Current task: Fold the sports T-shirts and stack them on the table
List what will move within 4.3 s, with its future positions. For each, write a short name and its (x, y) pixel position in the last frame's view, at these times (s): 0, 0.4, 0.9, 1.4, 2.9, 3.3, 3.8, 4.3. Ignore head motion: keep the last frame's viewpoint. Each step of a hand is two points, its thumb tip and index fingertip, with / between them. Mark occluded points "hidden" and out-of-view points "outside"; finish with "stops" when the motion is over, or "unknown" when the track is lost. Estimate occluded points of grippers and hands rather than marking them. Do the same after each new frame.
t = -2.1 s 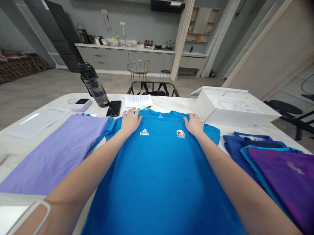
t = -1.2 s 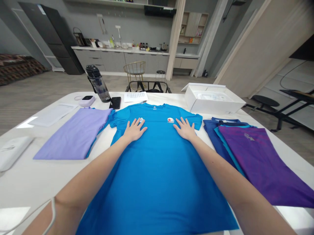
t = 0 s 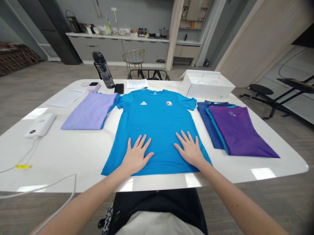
bright blue sports T-shirt: (156, 129) (156, 129) (156, 129) (156, 129) (158, 126) (153, 131) (151, 128) (148, 129)
left hand: (153, 153)/(152, 139) (157, 143)/(156, 131) (157, 117)/(153, 111) (166, 103)/(166, 100) (161, 86)/(161, 89) (156, 98)/(152, 99) (147, 87)/(146, 88) (141, 94)/(141, 92)
right hand: (175, 144)/(176, 133) (176, 144)/(177, 133) (166, 116)/(168, 110) (181, 100)/(182, 99) (155, 85)/(157, 86) (173, 96)/(170, 94) (170, 87)/(169, 89) (164, 88)/(164, 88)

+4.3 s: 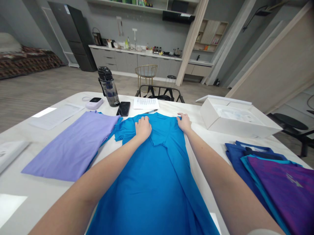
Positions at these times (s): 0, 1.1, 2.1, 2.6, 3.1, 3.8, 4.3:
bright blue sports T-shirt: (151, 166) (159, 184) (153, 181) (154, 183) (149, 181) (151, 186) (149, 182)
left hand: (149, 122)/(150, 119) (163, 138)/(162, 129) (193, 221)/(195, 213) outside outside outside outside
right hand: (179, 116)/(178, 114) (181, 188)/(179, 167) outside outside outside outside outside

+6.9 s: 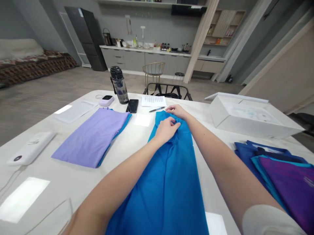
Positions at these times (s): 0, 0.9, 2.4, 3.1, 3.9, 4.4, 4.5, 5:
bright blue sports T-shirt: (164, 168) (170, 168) (167, 183) (167, 196) (173, 204) (174, 207) (175, 209) (178, 223)
left hand: (179, 124)/(176, 124) (193, 142)/(183, 138) (167, 161)/(168, 149) (130, 205)/(131, 194) outside outside outside outside
right hand: (167, 112)/(166, 111) (172, 114)/(173, 114) (177, 146)/(177, 137) (155, 179)/(152, 173) (173, 196)/(168, 193) (167, 221)/(161, 213) (165, 232)/(158, 223) outside

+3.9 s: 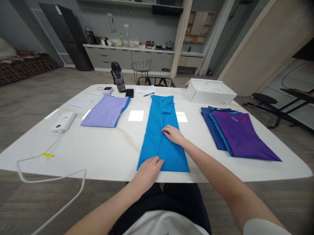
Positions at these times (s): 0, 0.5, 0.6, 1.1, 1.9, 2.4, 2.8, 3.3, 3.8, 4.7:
bright blue sports T-shirt: (163, 131) (164, 130) (164, 131) (166, 134) (167, 131) (167, 131) (166, 130) (167, 129) (167, 127) (167, 109)
left hand: (160, 165)/(164, 162) (155, 174)/(155, 168) (154, 171)/(153, 168) (171, 177)/(171, 171) (145, 163)/(156, 168) (148, 162)/(156, 167) (150, 164)/(154, 164) (150, 163)/(156, 162) (155, 155)/(158, 157) (159, 108)/(158, 109)
right hand: (164, 131)/(161, 132) (161, 139)/(158, 139) (160, 142)/(157, 142) (168, 147)/(165, 147) (169, 157)/(165, 154) (186, 164)/(179, 168) (189, 167)/(184, 168) (188, 162)/(184, 162) (189, 157)/(184, 158) (177, 114)/(178, 118)

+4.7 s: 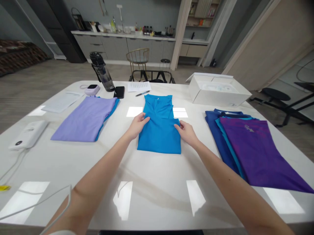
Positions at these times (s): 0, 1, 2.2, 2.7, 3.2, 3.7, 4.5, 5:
bright blue sports T-shirt: (159, 125) (157, 109) (160, 109) (160, 109) (160, 109) (159, 113) (156, 152) (156, 147)
left hand: (151, 117)/(149, 118) (147, 98)/(145, 93) (159, 100)/(157, 96) (159, 100)/(160, 97) (157, 123)/(158, 116) (145, 128)/(148, 128) (140, 184)/(141, 184) (144, 125)/(137, 118)
right hand: (174, 124)/(177, 128) (170, 95)/(169, 94) (162, 105)/(163, 100) (159, 123)/(161, 116) (159, 123)/(161, 116) (173, 127)/(172, 124) (180, 180)/(175, 175) (170, 125)/(176, 123)

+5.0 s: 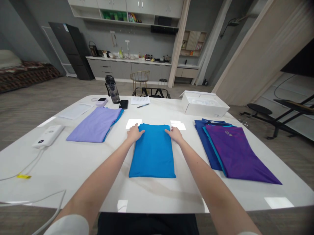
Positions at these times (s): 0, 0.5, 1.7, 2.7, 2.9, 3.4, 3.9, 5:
bright blue sports T-shirt: (153, 150) (153, 149) (249, 165) (232, 150) stops
lavender T-shirt: (95, 124) (95, 124) (95, 124) (95, 124) (95, 124) (95, 124) (94, 124) (103, 119)
left hand: (144, 130)/(138, 124) (147, 127)/(145, 127) unknown
right hand: (165, 130)/(170, 129) (164, 129)/(163, 126) (277, 136)/(273, 130) (198, 140)/(192, 140) (173, 139)/(169, 139) (129, 136)/(128, 137) (126, 133)/(128, 134) (159, 139)/(160, 143)

